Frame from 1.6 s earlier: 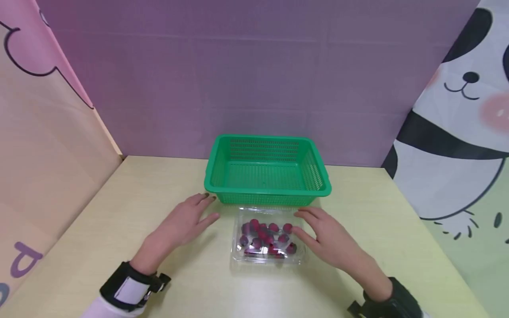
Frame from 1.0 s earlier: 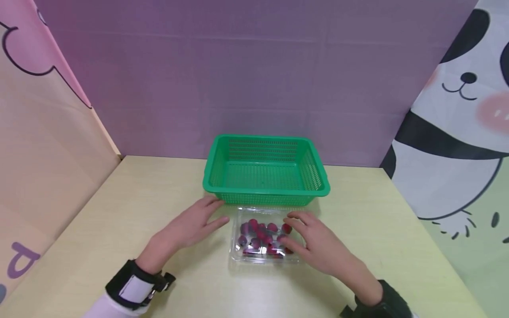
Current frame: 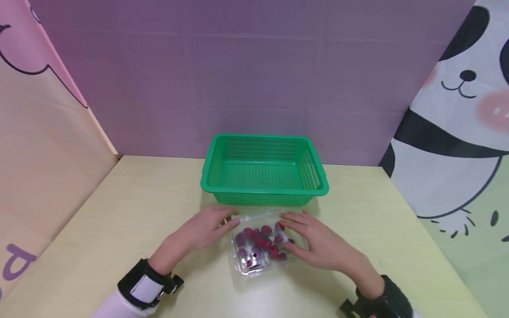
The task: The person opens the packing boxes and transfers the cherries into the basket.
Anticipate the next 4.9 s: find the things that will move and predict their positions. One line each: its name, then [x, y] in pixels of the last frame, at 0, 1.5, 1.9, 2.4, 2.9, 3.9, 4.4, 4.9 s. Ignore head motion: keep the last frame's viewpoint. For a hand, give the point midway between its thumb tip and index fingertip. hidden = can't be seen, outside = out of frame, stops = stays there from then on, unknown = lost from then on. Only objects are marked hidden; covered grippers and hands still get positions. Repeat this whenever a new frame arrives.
clear plastic clamshell box: [266, 243] [270, 252] [273, 252] [279, 248] stops
left hand: [241, 218] [247, 239] [250, 248] [253, 240] [256, 226] [261, 226] [260, 224] [257, 220]
right hand: [284, 234] [290, 228] [291, 224] [281, 225] [275, 227] [260, 253] [257, 260] [258, 255]

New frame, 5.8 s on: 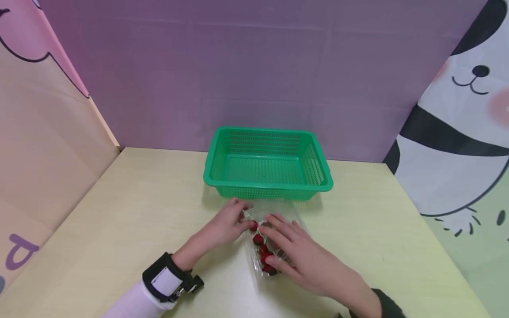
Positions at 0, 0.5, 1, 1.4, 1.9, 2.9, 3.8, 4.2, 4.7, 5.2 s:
pair of red cherries: hidden hidden hidden [271, 243] [267, 241] [262, 239] [260, 238] [262, 235] stops
pair of cherries, one dark and one red: hidden hidden hidden [271, 251] [266, 249] [261, 246] [258, 244] stops
pair of red cherries: hidden hidden hidden [262, 269] [255, 266] [247, 261] [243, 257] stops
pair of red cherries: hidden hidden hidden [283, 267] [276, 266] [268, 263] [264, 262] [266, 259] stops
left hand: [254, 214] [253, 217] [253, 216] [252, 216] [249, 217] [248, 211] [242, 211] [244, 209] [249, 210] [261, 237]
right hand: [264, 244] [267, 242] [271, 237] [280, 226] [301, 212] [334, 212] [342, 226] [339, 229] [334, 235] [332, 233]

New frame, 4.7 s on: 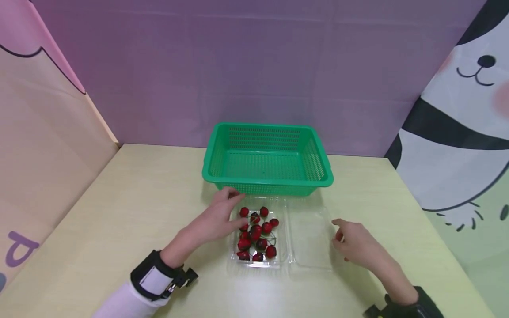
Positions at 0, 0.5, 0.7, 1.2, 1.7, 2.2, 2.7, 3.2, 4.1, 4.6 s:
pair of red cherries: [262, 231] [262, 231] [262, 231] [264, 229] [264, 229] [268, 216] [265, 198] [252, 177] [236, 165] [230, 169]
left hand: [247, 207] [260, 233] [261, 240] [260, 240] [264, 236] [268, 223] [265, 205] [253, 183] [236, 170] [234, 170]
right hand: [334, 231] [332, 230] [330, 220] [313, 215] [309, 214] [307, 213] [301, 213] [291, 217] [267, 241] [264, 245]

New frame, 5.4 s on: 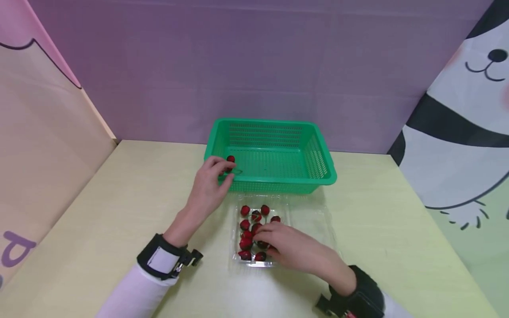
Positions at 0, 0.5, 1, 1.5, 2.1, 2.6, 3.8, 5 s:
pair of cherries, one dark and one red: [259, 236] [260, 236] [261, 235] [263, 231] [269, 219] [273, 209] [289, 180] [306, 171]
left hand: [235, 171] [238, 173] [244, 177] [249, 181] [255, 188] [256, 194] [259, 240] [252, 254]
right hand: [263, 248] [263, 246] [264, 244] [267, 235] [273, 219] [280, 207] [300, 178] [314, 167]

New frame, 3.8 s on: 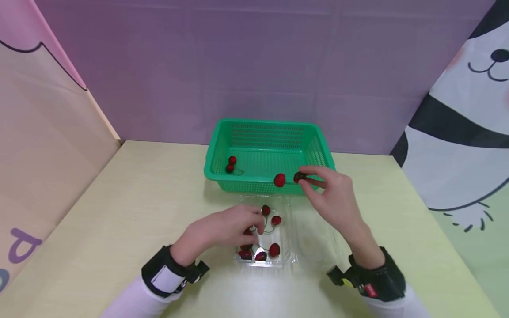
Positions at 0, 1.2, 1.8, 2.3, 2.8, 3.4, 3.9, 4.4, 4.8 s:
pair of cherries, one dark and one red: [289, 179] [306, 171] [297, 174] stops
pair of red cherries: [246, 251] [248, 249] [248, 248] [251, 247] [255, 241] [260, 233] [264, 219] [261, 196] [250, 180]
left hand: [260, 239] [252, 254] [252, 249] [259, 247] [261, 238] [264, 232] [269, 218] [264, 193] [252, 176]
right hand: [300, 178] [315, 167] [316, 171] [314, 172] [313, 173] [311, 174] [305, 179] [297, 192] [284, 206]

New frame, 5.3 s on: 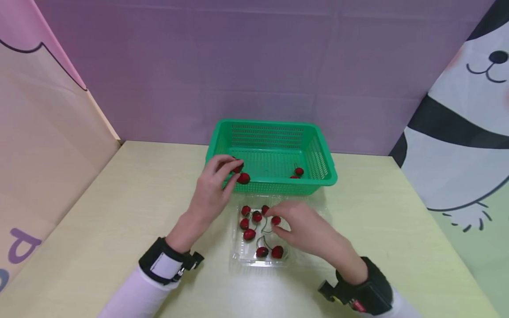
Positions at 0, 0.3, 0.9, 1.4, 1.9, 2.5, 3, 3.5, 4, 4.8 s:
pair of red cherries: [270, 253] [270, 253] [270, 253] [267, 252] [267, 250] [268, 245] [267, 238] [275, 223] [287, 196] [305, 174]
left hand: [242, 168] [237, 166] [232, 166] [231, 168] [233, 169] [242, 175] [248, 180] [258, 199] [260, 215] [259, 221]
right hand: [270, 224] [263, 238] [257, 255] [260, 258] [261, 257] [263, 251] [265, 243] [275, 223] [289, 196] [308, 176]

